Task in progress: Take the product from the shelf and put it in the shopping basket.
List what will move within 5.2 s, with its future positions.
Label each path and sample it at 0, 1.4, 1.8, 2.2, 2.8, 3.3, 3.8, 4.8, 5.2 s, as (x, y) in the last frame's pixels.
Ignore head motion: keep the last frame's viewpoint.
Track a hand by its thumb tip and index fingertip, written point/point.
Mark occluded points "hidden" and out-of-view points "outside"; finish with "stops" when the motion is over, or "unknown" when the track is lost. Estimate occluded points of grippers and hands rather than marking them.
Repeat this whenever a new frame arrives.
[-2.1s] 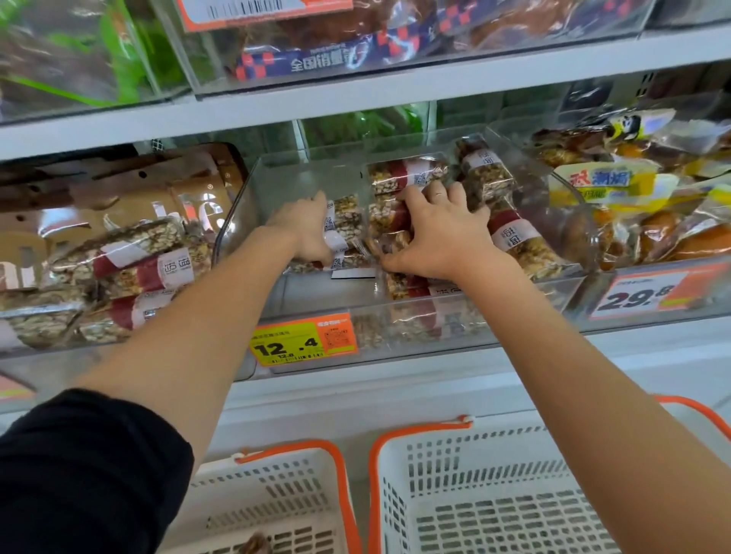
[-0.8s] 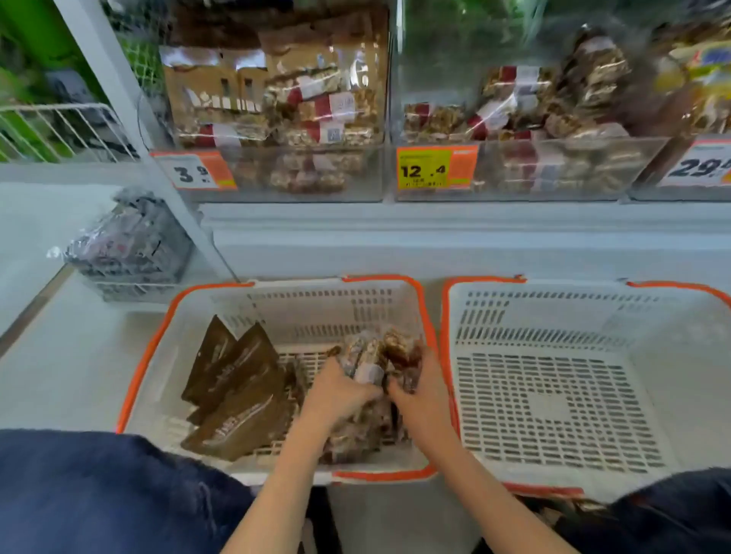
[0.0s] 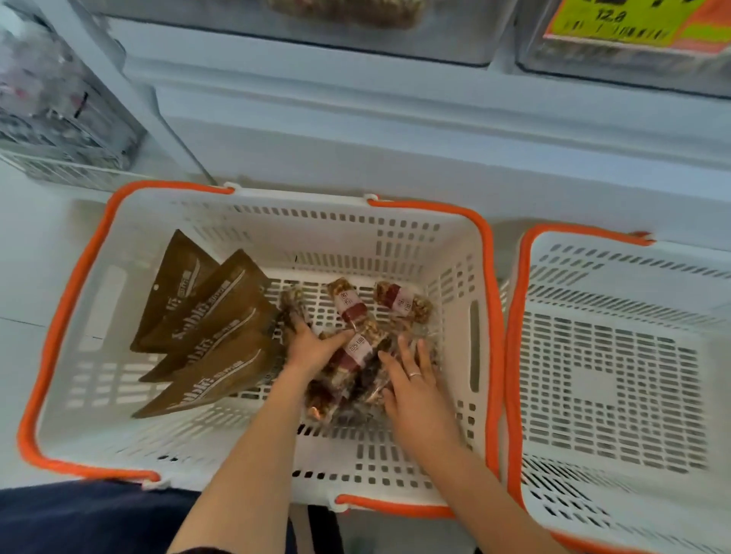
bunch of wrapped nut bars: (349, 358) (399, 457) hidden hidden hidden hidden hidden hidden hidden
bunch of wrapped nut bars: (383, 371) (467, 474) hidden hidden hidden hidden hidden hidden hidden
bunch of wrapped nut bars: outside outside outside outside outside (390, 313) (378, 358) (379, 330) (379, 330)
left hand: (353, 329)/(292, 310) (638, 20)/outside outside outside outside (253, 48)/outside (249, 48)/outside outside outside
right hand: (388, 377)/(382, 338) outside outside outside outside (442, 310)/(373, 266) (425, 381)/(380, 321) outside outside

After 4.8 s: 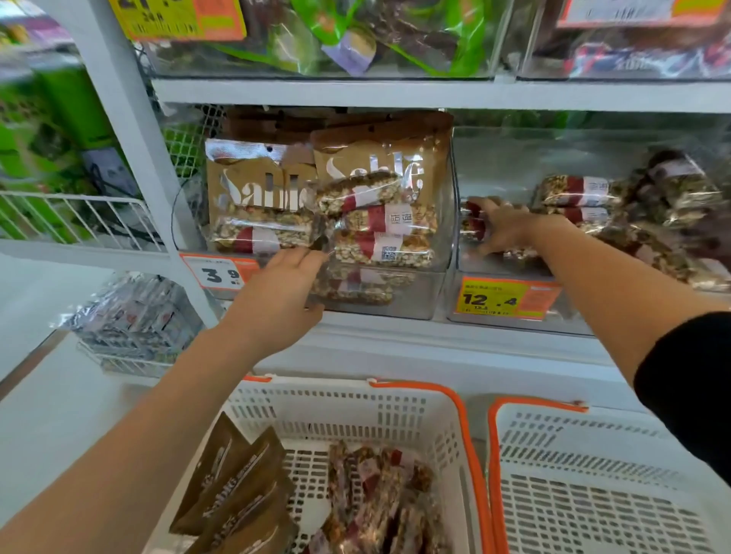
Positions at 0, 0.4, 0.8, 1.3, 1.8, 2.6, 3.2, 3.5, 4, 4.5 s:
bunch of wrapped nut bars: (477, 223) (482, 225) (497, 197) (397, 532) (384, 519) (384, 519) (384, 519) (384, 519) (384, 519) hidden
bunch of wrapped nut bars: (605, 280) (605, 280) (605, 280) (605, 280) (605, 280) (605, 280) (595, 274) (593, 270) (598, 229) (413, 503)
left hand: (323, 297)/(326, 249) (323, 297)/(327, 255) (318, 300)/(324, 256) (322, 311)/(319, 262) stops
right hand: (464, 261)/(470, 198) (462, 260)/(473, 210) (474, 235)/(498, 171) outside/(367, 490) (440, 422)/(426, 392) (595, 325)/(570, 246) (576, 304)/(584, 243) (572, 313)/(570, 262) (581, 267)/(609, 205) outside/(411, 475)

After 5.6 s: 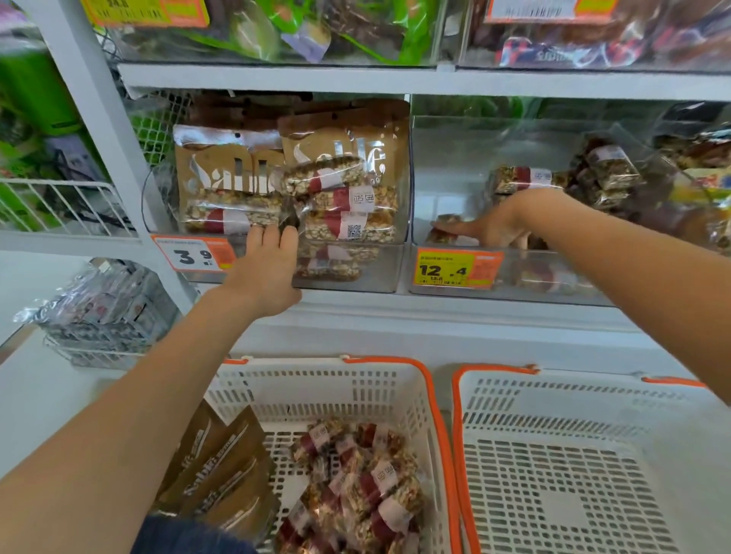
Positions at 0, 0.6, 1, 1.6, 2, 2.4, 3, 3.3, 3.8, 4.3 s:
pair of wrapped nut bars: (448, 231) (441, 231) (470, 204) (363, 509) (374, 519) hidden hidden hidden hidden hidden
bunch of wrapped nut bars: (528, 183) (528, 183) (528, 183) (528, 183) (528, 183) (528, 183) (511, 189) (517, 185) (550, 199) (374, 481)
left hand: (301, 288)/(289, 237) (299, 289)/(290, 238) (299, 289)/(289, 235) (301, 383)/(307, 344) (384, 379)/(394, 377) (500, 235)/(502, 211) (505, 224)/(507, 176) (509, 219)/(507, 183) (505, 234)/(511, 201) (388, 507)/(377, 456)
right hand: (487, 274)/(434, 225) (447, 239)/(445, 229) (455, 247)/(475, 214) (367, 538)/(354, 475) (478, 320)/(474, 313) (546, 235)/(570, 169) (503, 221)/(513, 164) (507, 216)/(510, 161) (498, 244)/(515, 165) (377, 502)/(365, 433)

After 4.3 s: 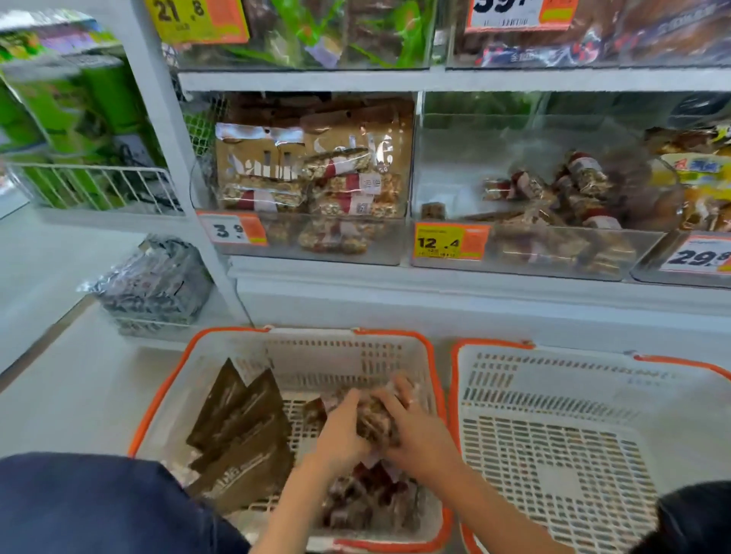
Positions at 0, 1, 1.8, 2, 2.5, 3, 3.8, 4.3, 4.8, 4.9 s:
bunch of wrapped nut bars: (375, 417) (409, 408) hidden hidden hidden hidden hidden hidden hidden hidden
bunch of wrapped nut bars: (588, 183) (588, 183) (579, 183) (586, 174) (595, 159) (423, 357) (374, 416) (385, 426) (394, 422) (391, 422)
bunch of wrapped nut bars: (537, 240) (537, 240) (533, 238) (536, 240) (545, 152) (384, 356) (333, 422) (340, 434) (339, 439) (337, 440)
left hand: (386, 442)/(379, 402) (504, 200)/(515, 185) (522, 267)/(510, 236) (522, 272)/(517, 228) (539, 198)/(524, 133) (403, 376)/(378, 356) (398, 466)/(338, 415) (381, 467)/(326, 422) (350, 508)/(314, 442) (336, 483)/(307, 437)
right hand: (378, 442)/(370, 386) (576, 182)/(594, 157) (554, 205)/(594, 158) (564, 198)/(616, 139) (567, 197)/(637, 108) (400, 385)/(443, 315) (397, 412)/(388, 387) (404, 440)/(394, 411) (412, 447)/(393, 421) (413, 444)/(396, 416)

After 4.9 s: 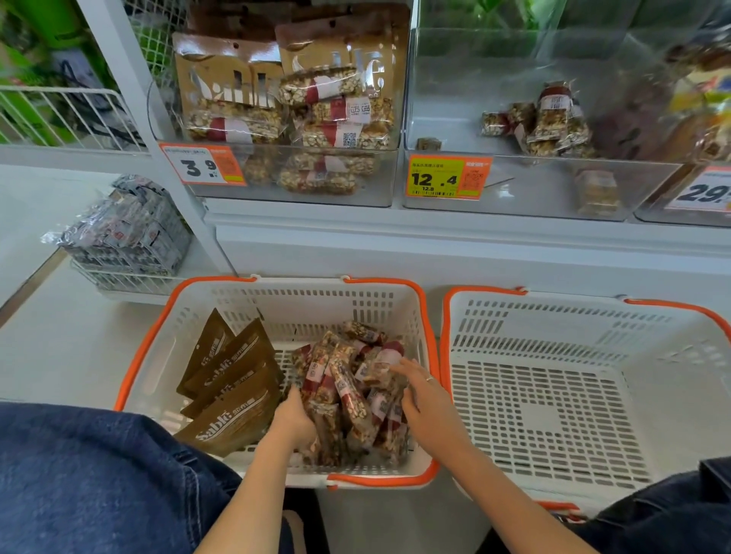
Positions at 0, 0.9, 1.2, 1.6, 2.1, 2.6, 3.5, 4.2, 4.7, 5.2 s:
bunch of wrapped nut bars: (555, 119) (548, 120) (543, 113) (529, 114) (545, 75) (469, 187) (395, 341) stops
bunch of wrapped nut bars: (428, 145) (465, 128) (476, 122) (496, 123) (497, 91) (403, 202) (318, 358) hidden hidden hidden
wrapped nut bar: hidden hidden hidden hidden hidden (575, 139) (575, 139) (575, 139) (571, 144) (563, 84)
wrapped nut bar: (597, 191) (597, 191) (597, 191) (597, 191) (597, 191) (597, 191) (597, 191) (597, 191) (577, 183) (629, 77)
left hand: (329, 425)/(298, 384) (481, 174)/(448, 137) (473, 140)/(479, 95) (496, 145)/(494, 123) (503, 112)/(481, 94) (426, 225)/(414, 214) (359, 376)/(338, 353) (537, 142)/(578, 118) (564, 133)/(582, 132) (569, 98)/(542, 78)
right hand: (404, 387)/(387, 362) (511, 130)/(556, 85) (529, 122)/(557, 81) (517, 134)/(549, 79) (523, 105)/(581, 32) (449, 236)/(516, 124) (439, 311)/(420, 284) (581, 172)/(586, 151) (567, 178)/(566, 154) (574, 120)/outside

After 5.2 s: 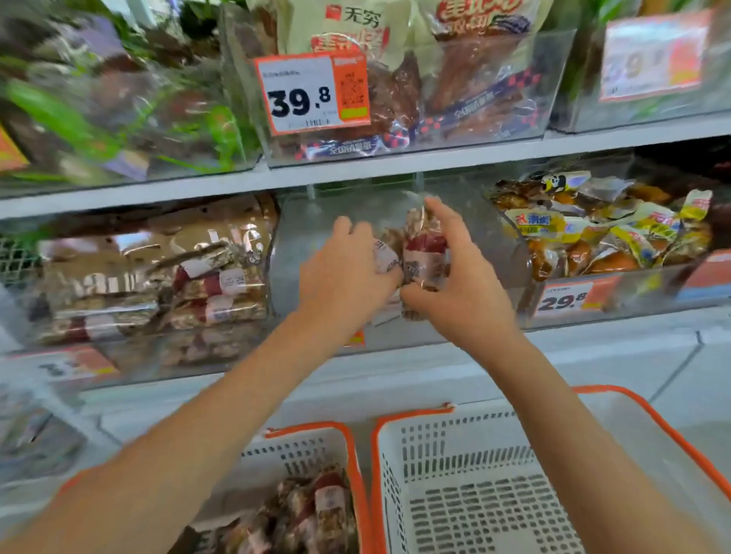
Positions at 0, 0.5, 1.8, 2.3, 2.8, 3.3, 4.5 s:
wrapped nut bar: (386, 254) outside outside outside hidden hidden hidden
wrapped nut bar: (425, 254) (292, 547) hidden hidden hidden hidden hidden
bunch of wrapped nut bars: (97, 319) (97, 319) (112, 318) (89, 289) (188, 522) outside outside
bunch of wrapped nut bars: (206, 272) (206, 272) (189, 290) (145, 268) (245, 462) outside outside
left hand: (398, 261)/(370, 248) outside (123, 336)/(124, 286) (118, 297)/(87, 245) (226, 498)/(206, 505) outside (182, 382)/(197, 359)
right hand: (400, 286)/(422, 194) outside/(291, 531) (203, 322)/(187, 252) (182, 301)/(153, 231) (226, 485)/(274, 436) outside/(316, 498) (232, 325)/(215, 316)

